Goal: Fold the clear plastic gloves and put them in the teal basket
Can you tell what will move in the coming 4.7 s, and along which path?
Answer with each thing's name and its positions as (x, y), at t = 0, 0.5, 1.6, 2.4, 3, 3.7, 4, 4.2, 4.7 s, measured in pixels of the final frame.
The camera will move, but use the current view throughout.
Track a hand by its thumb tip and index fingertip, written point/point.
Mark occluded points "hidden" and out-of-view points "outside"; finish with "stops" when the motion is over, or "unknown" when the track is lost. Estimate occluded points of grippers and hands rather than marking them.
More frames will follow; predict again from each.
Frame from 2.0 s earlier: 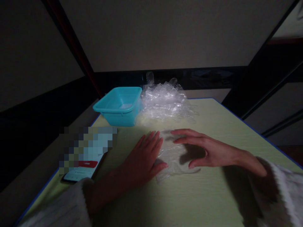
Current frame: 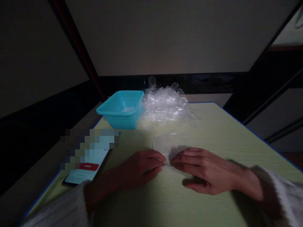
clear plastic glove: (169, 151) (169, 149) (169, 155) (172, 155) (179, 147) (178, 151) (172, 160) (169, 160) (168, 162)
right hand: (184, 185)/(171, 169) (187, 174)/(172, 163) (173, 172)/(172, 161) (183, 160)/(181, 167) (196, 143)/(196, 146) (200, 136)/(203, 142) (184, 137)/(189, 142) (181, 140)/(185, 143) (185, 141)/(177, 137)

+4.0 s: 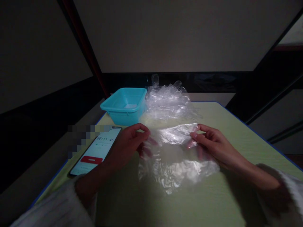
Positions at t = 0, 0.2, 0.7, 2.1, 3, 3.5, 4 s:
clear plastic glove: (175, 156) (171, 156) (170, 158) (165, 160) (167, 166) (169, 157) (168, 155)
left hand: (152, 132)/(148, 136) (152, 138)/(150, 141) (146, 137)/(149, 133) (153, 139)/(154, 126) (150, 135)/(150, 125) (149, 135)/(150, 127) (152, 140)/(153, 129)
right hand: (188, 134)/(192, 139) (183, 137)/(187, 140) (187, 138)/(179, 135) (184, 152)/(178, 152) (188, 187)/(170, 141) (189, 180)/(177, 138) unknown

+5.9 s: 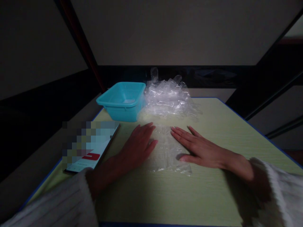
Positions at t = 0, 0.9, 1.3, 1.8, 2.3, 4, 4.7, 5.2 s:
clear plastic glove: (167, 150) (170, 150) (171, 150) (171, 148) (171, 143) (168, 143) stops
left hand: (155, 140)/(156, 128) (162, 155)/(170, 152) (162, 154)/(169, 152) (163, 154)/(168, 152) (166, 165)/(170, 151) (162, 138)/(161, 145) (151, 136)/(146, 125) (151, 144)/(143, 119)
right hand: (178, 162)/(170, 134) (191, 177)/(194, 178) (190, 177)/(191, 181) (194, 163)/(194, 172) (190, 151)/(187, 155) (179, 138)/(188, 147) (183, 135)/(181, 124) (183, 134)/(183, 123)

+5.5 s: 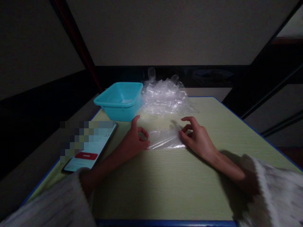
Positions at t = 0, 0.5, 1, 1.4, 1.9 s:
left hand: (149, 143)/(141, 117) (148, 140)/(139, 117) (146, 136)/(140, 117) (168, 150)/(169, 133) (175, 159)/(166, 136)
right hand: (180, 132)/(179, 121) (174, 143)/(168, 129) (169, 149)/(168, 131) (167, 150)/(167, 131) (167, 151)/(168, 131)

